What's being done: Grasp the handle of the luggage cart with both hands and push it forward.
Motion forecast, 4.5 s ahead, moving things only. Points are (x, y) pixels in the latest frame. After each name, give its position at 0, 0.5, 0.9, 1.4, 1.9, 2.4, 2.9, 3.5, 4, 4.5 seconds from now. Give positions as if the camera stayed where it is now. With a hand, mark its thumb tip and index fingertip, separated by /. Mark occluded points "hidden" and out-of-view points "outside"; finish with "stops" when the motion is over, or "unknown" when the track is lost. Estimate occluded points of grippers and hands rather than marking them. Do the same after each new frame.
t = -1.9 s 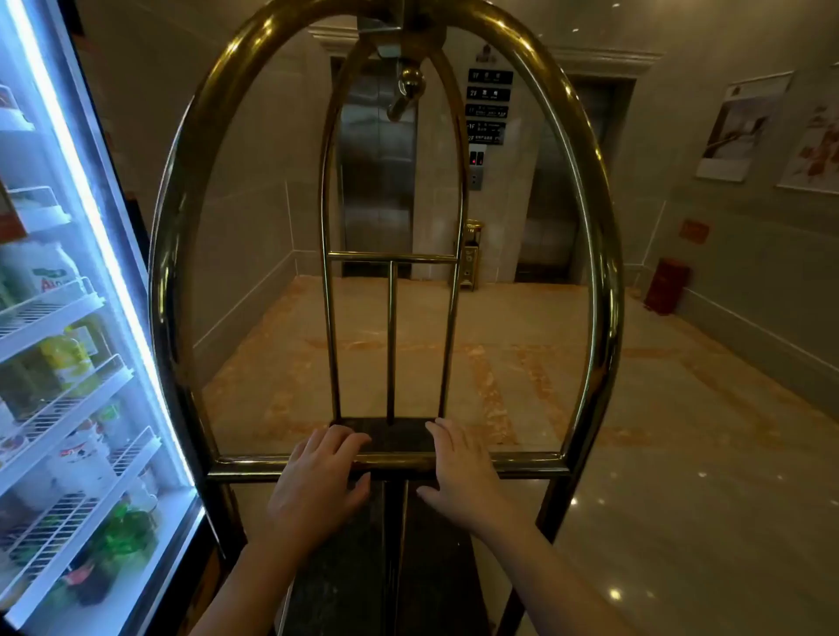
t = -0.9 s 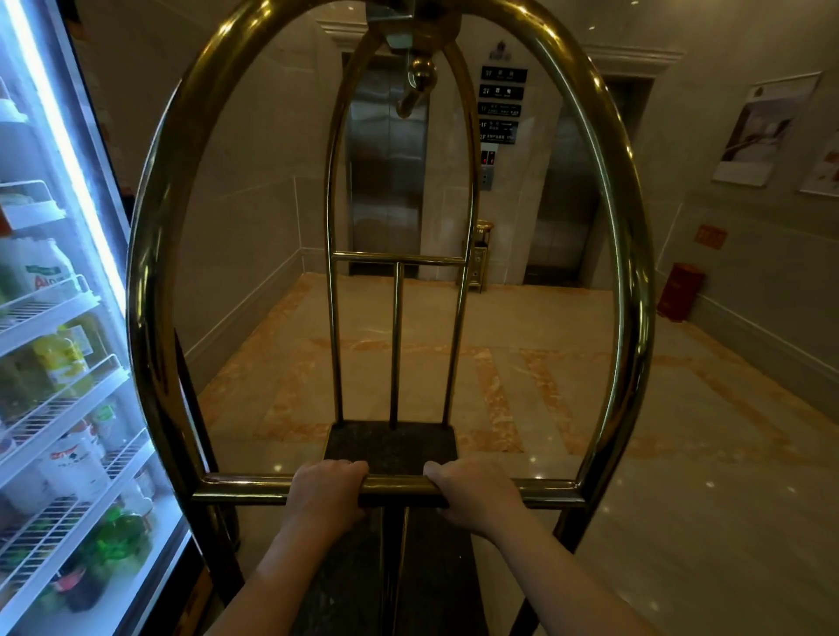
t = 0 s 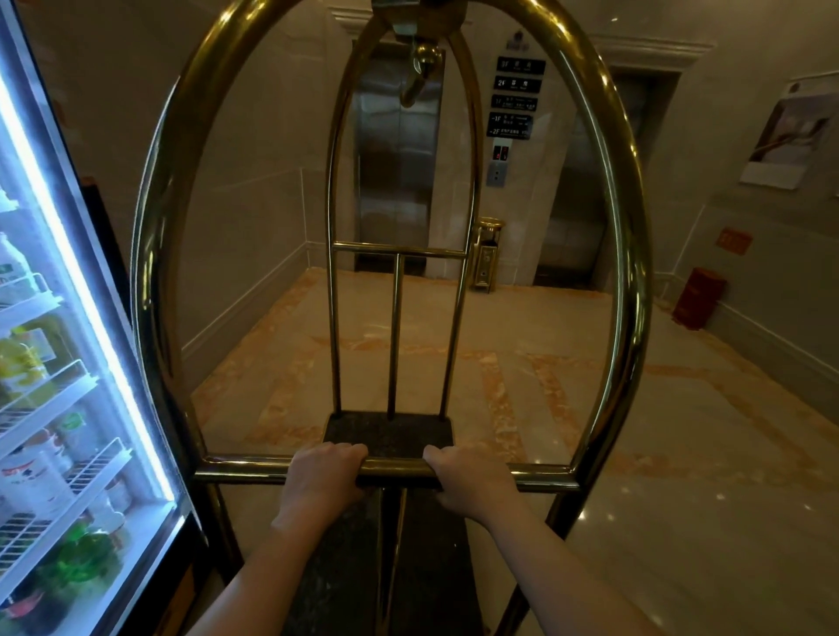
brass luggage cart: (395, 355) (395, 316) (401, 296) (412, 276) (412, 257) (405, 243) (409, 230) (408, 219) (397, 211) (391, 204)
left hand: (367, 472)/(370, 458) (384, 415)/(385, 407) (393, 382)/(396, 369) (402, 344)/(402, 337) (404, 316)/(404, 309) (406, 292)/(406, 288) (406, 276)/(406, 271) (401, 259)/(401, 255) (389, 247)/(389, 243) (377, 238)/(378, 234)
right hand: (432, 478)/(428, 460) (433, 416)/(433, 404) (438, 384)/(440, 375) (436, 345)/(439, 337) (435, 316)/(437, 310) (432, 293)/(435, 289) (430, 274)/(432, 269) (423, 257)/(424, 252) (409, 246)/(410, 242) (396, 236)/(398, 233)

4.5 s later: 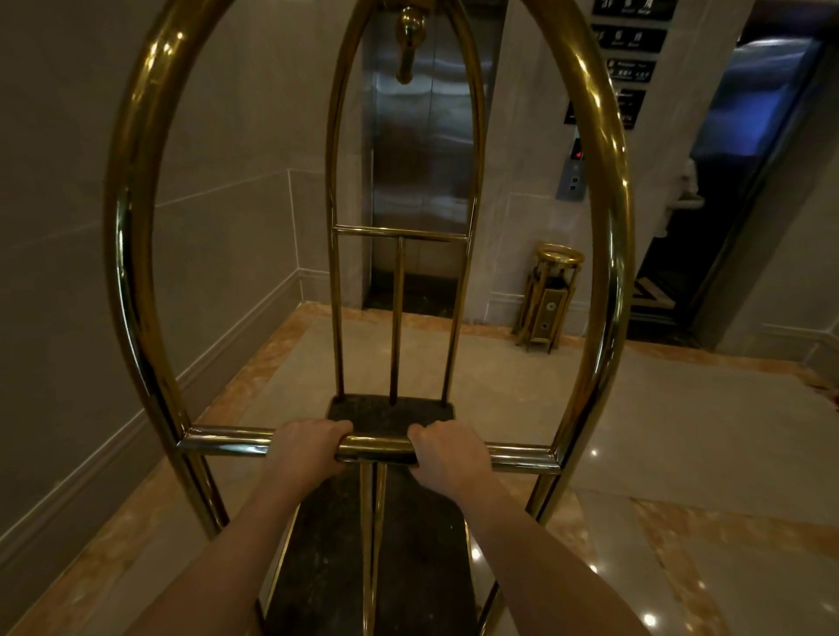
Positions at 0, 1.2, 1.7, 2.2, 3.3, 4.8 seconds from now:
brass luggage cart: (396, 340) (384, 253) (386, 236) (395, 220) (397, 199) (404, 187)
left hand: (347, 459)/(350, 442) (357, 321)/(360, 312) (362, 294)/(364, 286) (372, 269)/(374, 262) (390, 236)/(390, 232) (394, 220)/(396, 215)
right hand: (409, 455)/(415, 439) (395, 321)/(400, 313) (395, 291)/(399, 285) (399, 268)/(404, 263) (410, 237)/(413, 234) (414, 220)/(416, 216)

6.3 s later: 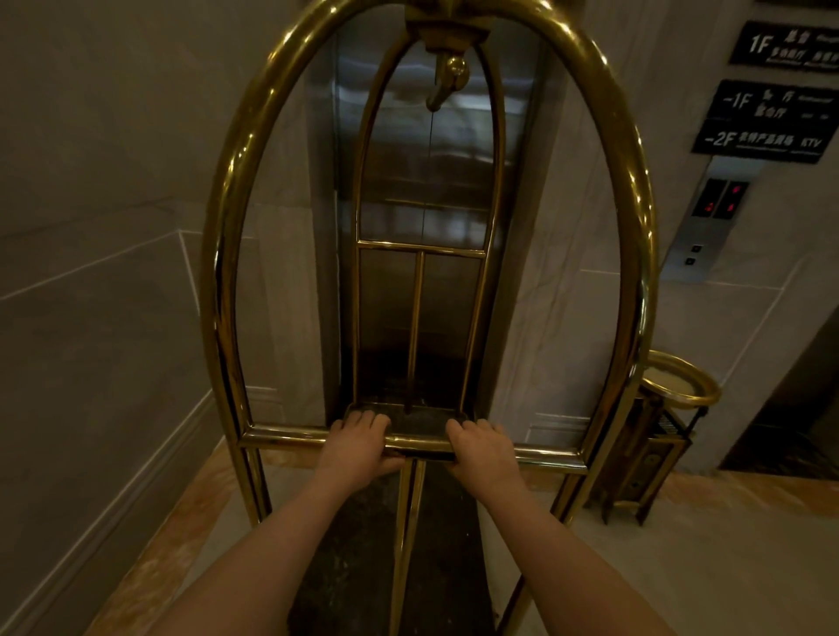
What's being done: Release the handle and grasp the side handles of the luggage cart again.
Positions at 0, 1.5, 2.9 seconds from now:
left hand: (401, 455)/(390, 421) (245, 339)/(216, 316) (346, 396)/(332, 339)
right hand: (444, 457)/(445, 430) (601, 367)/(624, 355) (586, 373)/(633, 354)

